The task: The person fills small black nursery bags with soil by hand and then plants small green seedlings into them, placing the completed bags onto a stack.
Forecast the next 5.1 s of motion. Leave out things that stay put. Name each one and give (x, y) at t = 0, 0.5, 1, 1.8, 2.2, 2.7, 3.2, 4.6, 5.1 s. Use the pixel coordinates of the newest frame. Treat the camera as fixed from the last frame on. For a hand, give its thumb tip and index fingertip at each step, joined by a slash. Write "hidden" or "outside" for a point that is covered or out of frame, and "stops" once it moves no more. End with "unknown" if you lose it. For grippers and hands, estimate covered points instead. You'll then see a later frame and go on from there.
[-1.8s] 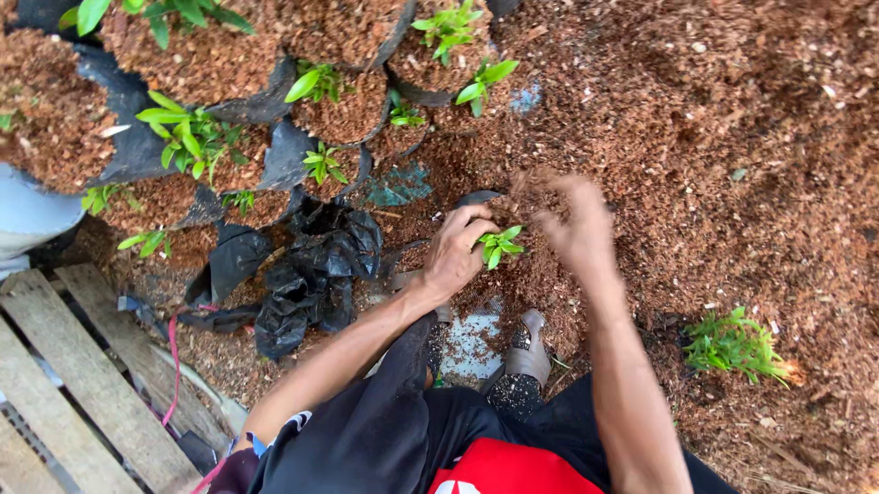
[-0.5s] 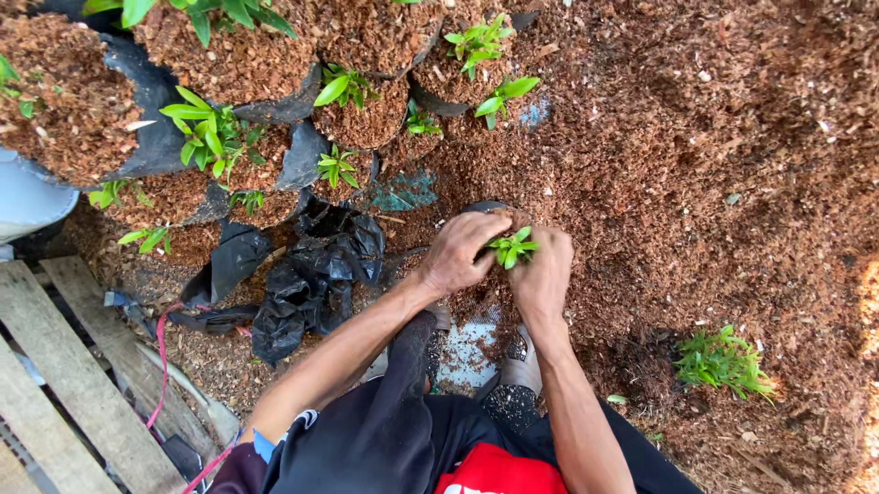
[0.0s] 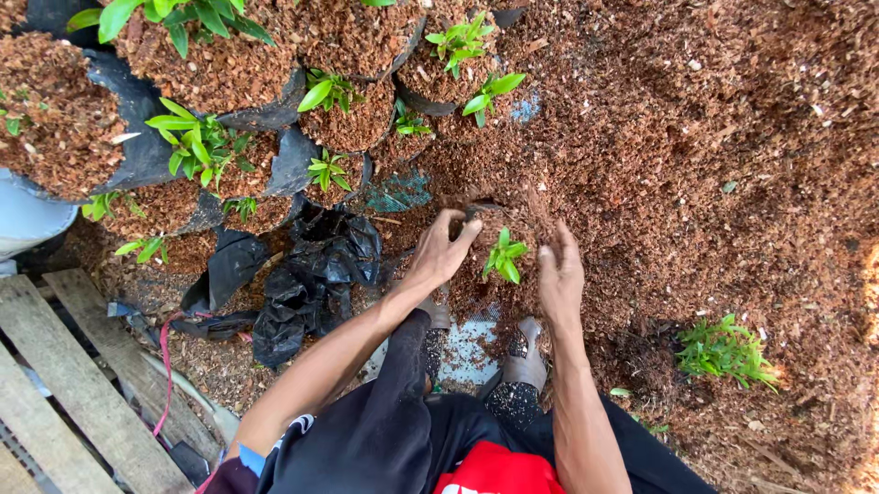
black nursery bag with seedling: (500, 244) (496, 243) (485, 262) (485, 257) (486, 256) (483, 257) (484, 252) (488, 237) (480, 246)
left hand: (474, 224)/(464, 216) (488, 215)/(495, 196) (496, 232)/(507, 230) (474, 233)/(505, 209) (470, 234)/(503, 216) (461, 234)/(498, 200) (461, 237)/(486, 203) (477, 262)/(467, 203) (480, 257)/(478, 242)
right hand: (542, 254)/(562, 224) (518, 248)/(521, 225) (513, 248)/(521, 235) (504, 251)/(512, 240) (504, 256)/(514, 237) (499, 251)/(507, 240) (504, 243)/(498, 233) (534, 257)/(533, 238) (511, 242)/(490, 216)

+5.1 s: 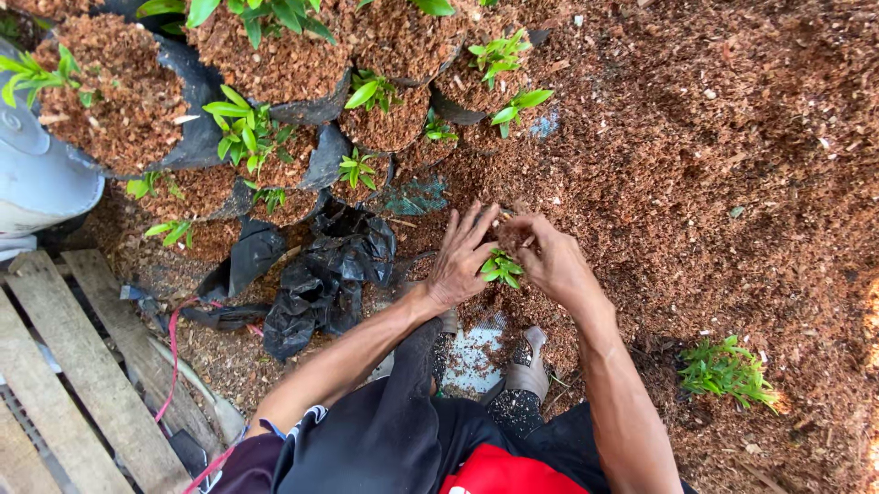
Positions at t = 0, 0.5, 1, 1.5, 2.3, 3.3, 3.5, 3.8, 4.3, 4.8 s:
black nursery bag with seedling: (499, 254) (504, 250) (508, 249) (508, 247) (511, 239) (511, 247) (508, 251) (508, 251) (514, 252) (519, 252)
left hand: (497, 265)/(495, 250) (498, 249)/(506, 237) (499, 250)/(504, 242) (486, 253)/(497, 241) (467, 232)/(463, 225) (483, 229)/(473, 233) (483, 229)/(461, 219) (507, 233)/(495, 197) (522, 217)/(522, 201) (510, 230)/(490, 208)
right hand: (531, 252)/(512, 225) (523, 269)/(535, 250) (523, 305)/(540, 278) (526, 264)/(531, 250) (554, 259)/(564, 238) (531, 256)/(564, 236) (529, 252)/(559, 231) (524, 302)/(527, 288) (543, 250)/(556, 238) (535, 261)/(543, 248)

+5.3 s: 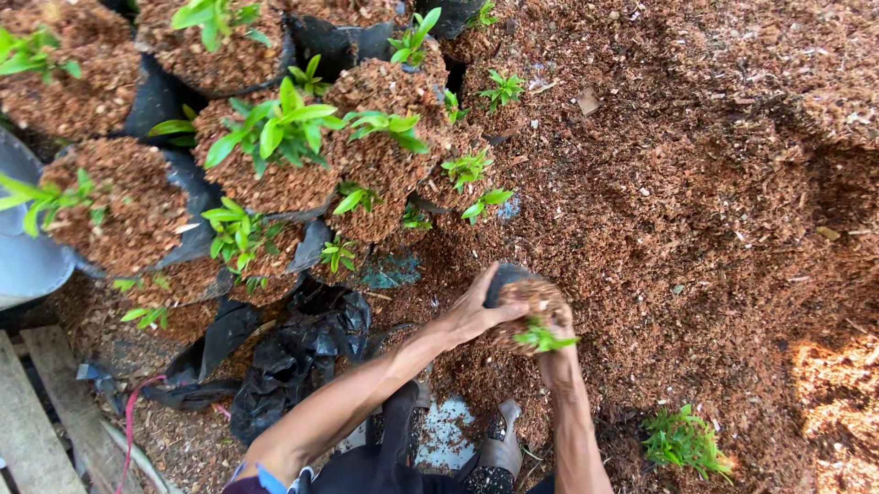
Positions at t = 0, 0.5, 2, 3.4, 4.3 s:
black nursery bag with seedling: (525, 305) (468, 294) (541, 188) (536, 157) (536, 157)
left hand: (522, 308)/(497, 262) (442, 292)/(457, 265) (538, 192)/(518, 183) (498, 324)/(521, 302) (207, 349)/(173, 343)
right hand: (544, 319)/(541, 308) (561, 227)/(560, 219) (566, 170)/(559, 159) (524, 334)/(533, 330) (493, 318)/(495, 302)

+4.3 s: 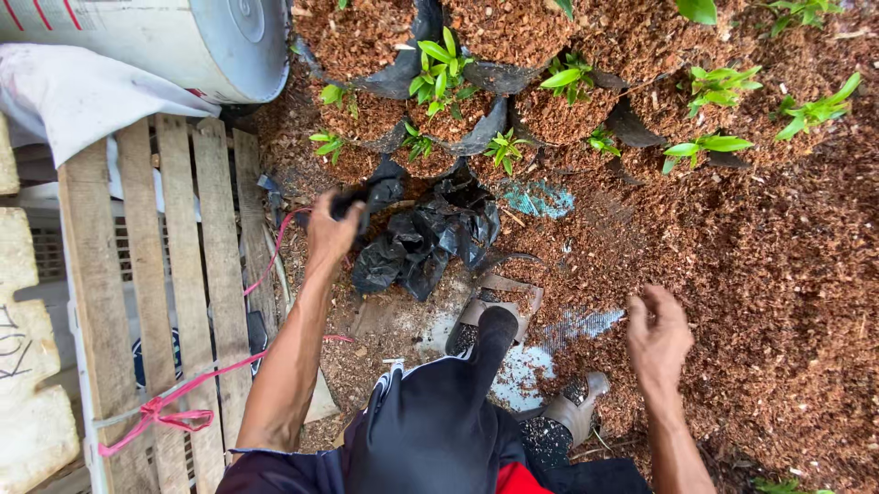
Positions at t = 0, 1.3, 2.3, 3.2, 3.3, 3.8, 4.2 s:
black plastic nursery bag: (365, 196) (588, 274) (633, 271) (620, 270) (627, 271) (614, 279) (603, 295)
left hand: (360, 210)/(334, 194) (580, 251)/(600, 236) (613, 257)/(620, 245) (588, 261)/(603, 231) (584, 259)/(595, 231) (580, 272)/(596, 229) (568, 263)/(579, 259)
right hand: (638, 301)/(646, 286) (595, 319)/(610, 294) (657, 317)/(647, 292) (635, 301)/(639, 296) (662, 302)/(667, 311) (633, 299)/(664, 305) (639, 314)/(645, 312)

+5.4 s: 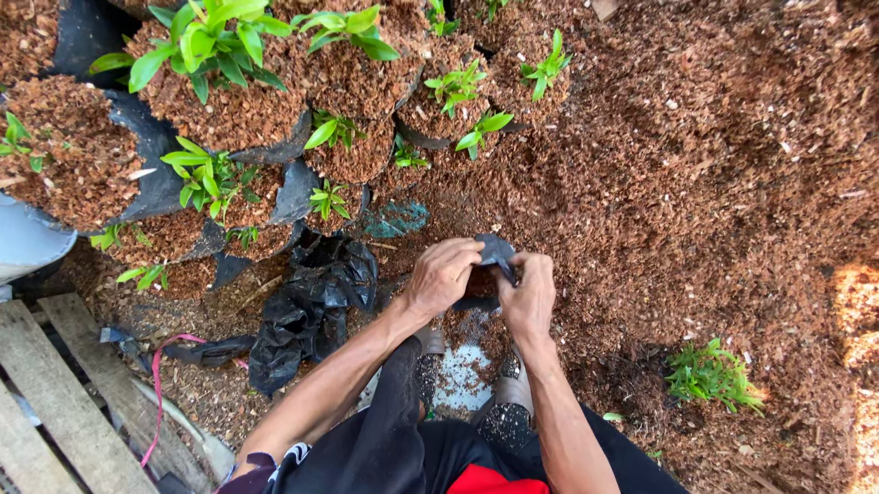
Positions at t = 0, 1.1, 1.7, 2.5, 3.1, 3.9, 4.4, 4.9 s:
black plastic nursery bag: (486, 269) (487, 258) (507, 283) (525, 259) (515, 259) (513, 268) (513, 255) (516, 259)
left hand: (472, 261)/(479, 256) (454, 281)/(462, 237) (510, 265)/(506, 240) (504, 262)/(509, 244) (477, 284)/(480, 235) (481, 252)/(483, 243) (484, 261)/(478, 225) (476, 279)/(474, 231)
right hand: (504, 271)/(517, 266) (613, 207)/(657, 174) (597, 249)/(598, 231) (507, 271)/(511, 259) (583, 292)/(599, 285) (549, 271)/(544, 276) (594, 302)/(591, 298) (667, 287)/(679, 289)

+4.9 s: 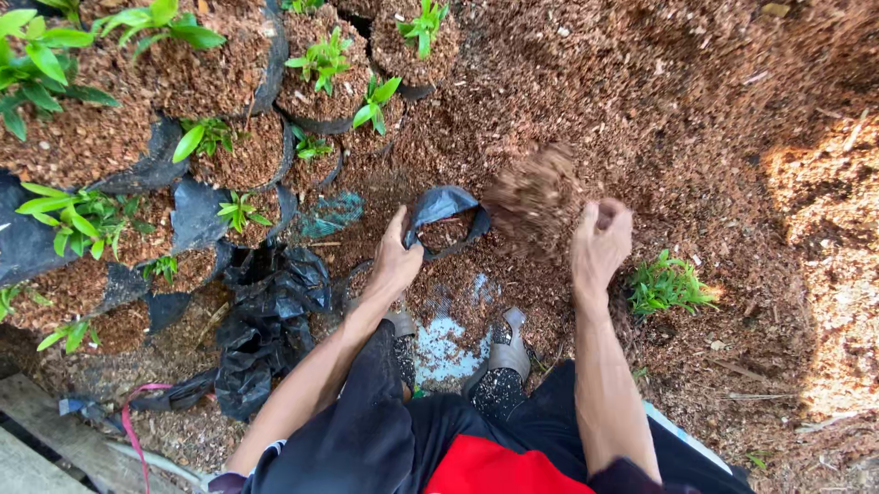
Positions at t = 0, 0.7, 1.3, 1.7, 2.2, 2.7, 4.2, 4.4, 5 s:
left hand: (412, 253)/(397, 208) (412, 248)/(391, 209) (417, 240)/(386, 210) (422, 225)/(397, 186) (415, 204)/(416, 189) (419, 203)/(421, 190) (405, 211)/(403, 193) (407, 213)/(411, 190) (404, 227)/(409, 190)
right hand: (587, 204)/(601, 203) (592, 226)/(613, 226) (553, 241)/(600, 246) (579, 161)/(638, 140) (533, 175)/(559, 144) (484, 227)/(488, 212) (491, 236)/(496, 221) (441, 237)/(452, 210) (456, 290)/(435, 281)

